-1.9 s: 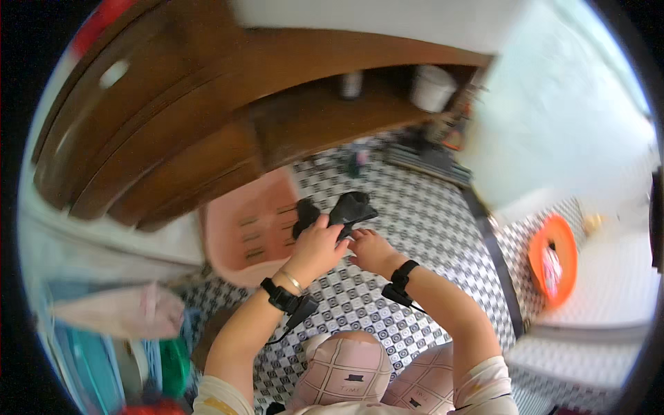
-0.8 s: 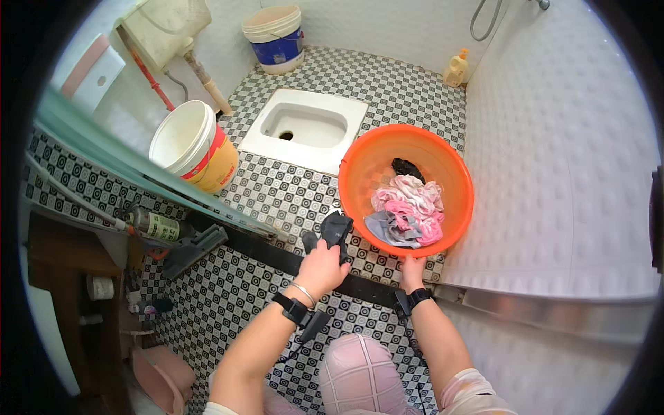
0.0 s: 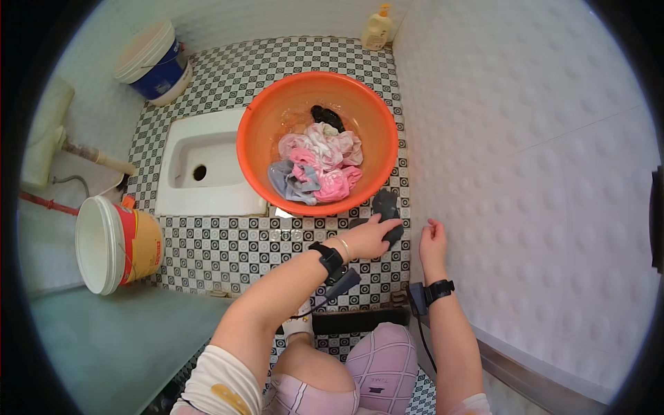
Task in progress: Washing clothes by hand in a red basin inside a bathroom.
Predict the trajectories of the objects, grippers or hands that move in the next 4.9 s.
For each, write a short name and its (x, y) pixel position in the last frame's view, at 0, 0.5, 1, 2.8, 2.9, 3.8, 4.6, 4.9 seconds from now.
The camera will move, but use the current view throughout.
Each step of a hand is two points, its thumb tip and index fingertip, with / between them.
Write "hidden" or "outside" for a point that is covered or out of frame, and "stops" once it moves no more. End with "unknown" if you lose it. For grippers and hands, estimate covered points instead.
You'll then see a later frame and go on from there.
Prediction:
orange-red plastic basin: (317, 143) (315, 139) (321, 153) (304, 156) stops
bunch of pink, grey and black clothes: (315, 161) (315, 161) (315, 161) (329, 209) (329, 209) (318, 191) (319, 200) (326, 219)
small cream garment: (326, 132) (326, 132) (326, 132) (320, 221) (321, 222) hidden hidden hidden
left hand: (384, 245)/(394, 225) (314, 223)/(309, 218) (347, 247)/(339, 239) (334, 209)/(329, 198) (327, 207)/(318, 198) (320, 234)/(319, 197) (315, 186)/(308, 179) (322, 252)/(328, 225)
right hand: (427, 226)/(427, 220) (380, 230)/(381, 227) (387, 229)/(384, 223) (346, 220)/(341, 200) (347, 211)/(346, 198) (342, 243)/(328, 205) (318, 180)/(321, 170) (348, 242)/(337, 226)

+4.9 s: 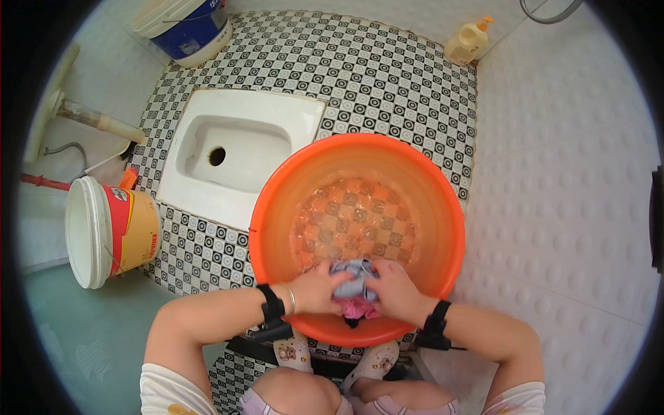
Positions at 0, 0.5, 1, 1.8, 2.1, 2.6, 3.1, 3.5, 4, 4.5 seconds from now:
bunch of pink, grey and black clothes: (356, 289) (362, 271) (374, 248) (355, 252) (354, 251) (355, 294) (362, 262) (355, 264) (360, 291) (368, 274)
small cream garment: hidden hidden hidden hidden hidden (328, 275) (346, 228) (344, 229) (357, 287) (354, 267)
left hand: (339, 307)/(353, 276) (355, 277)/(357, 232) (334, 276)/(342, 253) (331, 260)/(333, 222) (337, 224)/(328, 211) (338, 327)/(348, 306) (345, 244)/(335, 229) (343, 234)/(344, 234) (339, 339)/(341, 315) (344, 260)/(329, 249)
right hand: (371, 303)/(364, 281) (376, 266)/(380, 250) (415, 266)/(416, 251) (376, 265)/(372, 235) (381, 229)/(394, 206) (377, 332)/(374, 311) (385, 257)/(390, 240) (366, 244)/(366, 232) (371, 322)/(367, 317) (401, 260)/(411, 252)

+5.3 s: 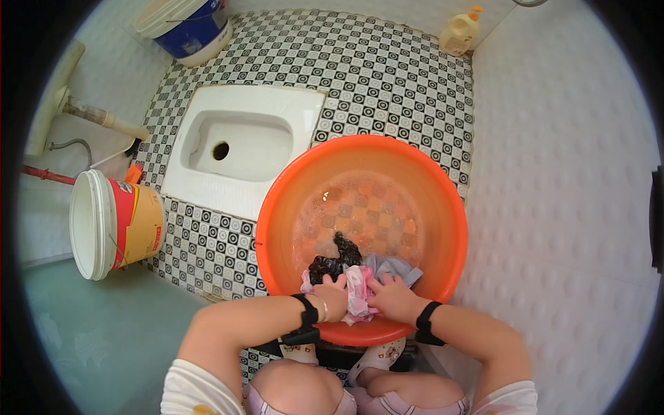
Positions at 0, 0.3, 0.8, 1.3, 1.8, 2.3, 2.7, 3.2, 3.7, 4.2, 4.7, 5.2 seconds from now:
bunch of pink, grey and black clothes: (358, 281) (363, 270) (359, 226) (363, 249) (370, 219) (360, 255) (368, 227) (367, 236) (362, 267) (371, 216) (365, 244) (362, 230)
left hand: (342, 311)/(340, 297) (346, 272)/(346, 260) (341, 261)/(343, 247) (336, 287)/(347, 252) (352, 241)/(358, 228) (341, 280)/(358, 251) (357, 226)/(357, 207) (349, 234)/(343, 203) (344, 305)/(353, 287) (349, 199)/(340, 197) (336, 274)/(334, 228) (331, 228)/(325, 211)
right hand: (379, 307)/(375, 302) (378, 265)/(378, 260) (403, 250)/(406, 237) (367, 272)/(365, 255) (396, 232)/(403, 222) (376, 284)/(367, 268) (385, 228)/(386, 217) (390, 221)/(402, 200) (375, 303)/(371, 276) (401, 214)/(415, 199) (359, 287)/(356, 248) (381, 233)/(385, 217)

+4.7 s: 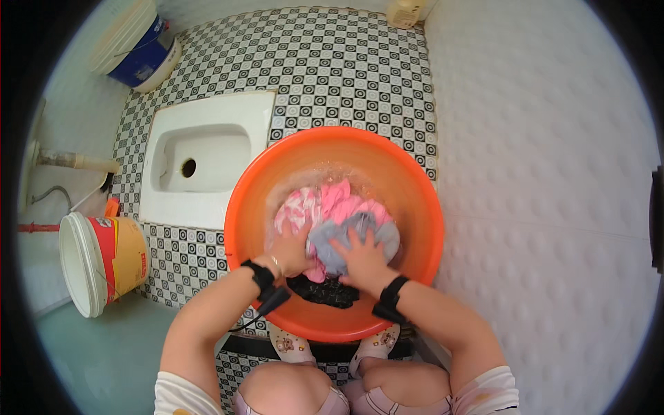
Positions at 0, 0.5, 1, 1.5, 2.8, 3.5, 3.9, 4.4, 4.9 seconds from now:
bunch of pink, grey and black clothes: (334, 233) (328, 220) (332, 237) (326, 223) (330, 237) (330, 269) stops
small cream garment: hidden hidden hidden hidden (298, 192) (308, 223) (338, 211) (339, 223) (342, 197)
left hand: (315, 268)/(306, 222) (302, 222)/(295, 206) (315, 265)/(308, 229) (312, 230)/(312, 218) (312, 241)/(320, 218) (289, 233)/(284, 221) (316, 217)/(323, 207) (324, 204)/(337, 206) (316, 200)/(325, 200)
right hand: (342, 277)/(331, 238) (354, 219)/(356, 202) (362, 263)/(358, 225) (348, 229)/(347, 214) (377, 212)/(382, 190) (310, 218)/(310, 210) (364, 192)/(359, 186) (340, 207)/(343, 207) (367, 206)/(360, 199)

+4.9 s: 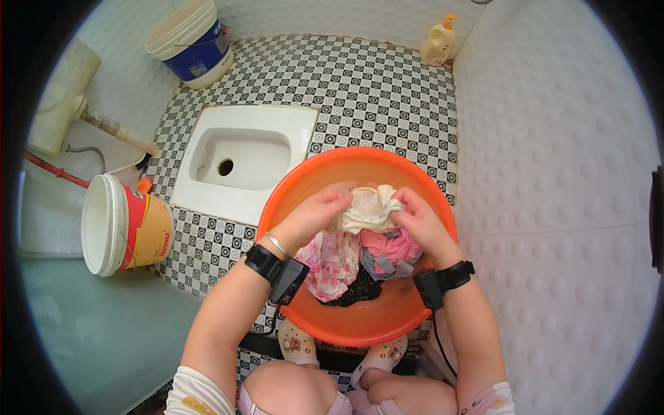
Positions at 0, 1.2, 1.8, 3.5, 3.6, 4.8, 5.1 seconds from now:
orange-red plastic basin: (357, 246) (355, 188) (351, 140) (363, 122) (363, 122) (349, 212) (346, 217)
bunch of pink, grey and black clothes: (355, 261) (349, 193) (351, 212) stops
small cream garment: (368, 210) (345, 119) (345, 119) (345, 119) (345, 119) (345, 119) (336, 202)
yellow pump soap bottle: (438, 44) (438, 44) (438, 44) (436, 61) (438, 68) (468, 207) (461, 206)
left hand: (349, 200)/(356, 203) (321, 212)/(327, 195) (368, 211)/(366, 191) (413, 95)/(420, 77) (411, 107)/(418, 90) (366, 297)/(364, 285) (365, 224)/(359, 222)
right hand: (392, 210)/(387, 205) (353, 284)/(348, 267) (388, 181)/(393, 168) (454, 49)/(453, 53) (455, 56)/(454, 61) (497, 198)/(485, 202) (487, 194)/(473, 198)

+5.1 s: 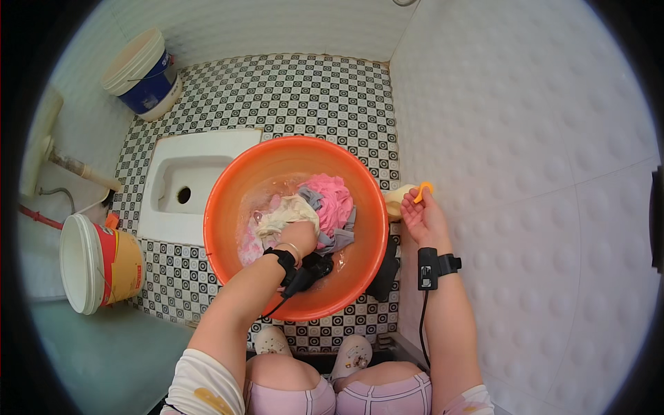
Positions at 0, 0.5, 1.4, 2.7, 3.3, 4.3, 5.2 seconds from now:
small cream garment: (288, 215) (363, 201) (328, 197) (328, 230) (322, 253) (313, 246) (163, 107)
left hand: (317, 232)/(312, 231) (367, 203)/(373, 189) (307, 189)/(336, 184) (307, 199)/(320, 206) (316, 215)/(330, 232) (301, 210)/(317, 216) (146, 20)/(225, 19)
right hand: (428, 186)/(414, 192) (428, 188)/(409, 197) (312, 260)/(329, 217) (333, 216)/(330, 226) (315, 222)/(323, 233) (302, 218)/(303, 220) unknown

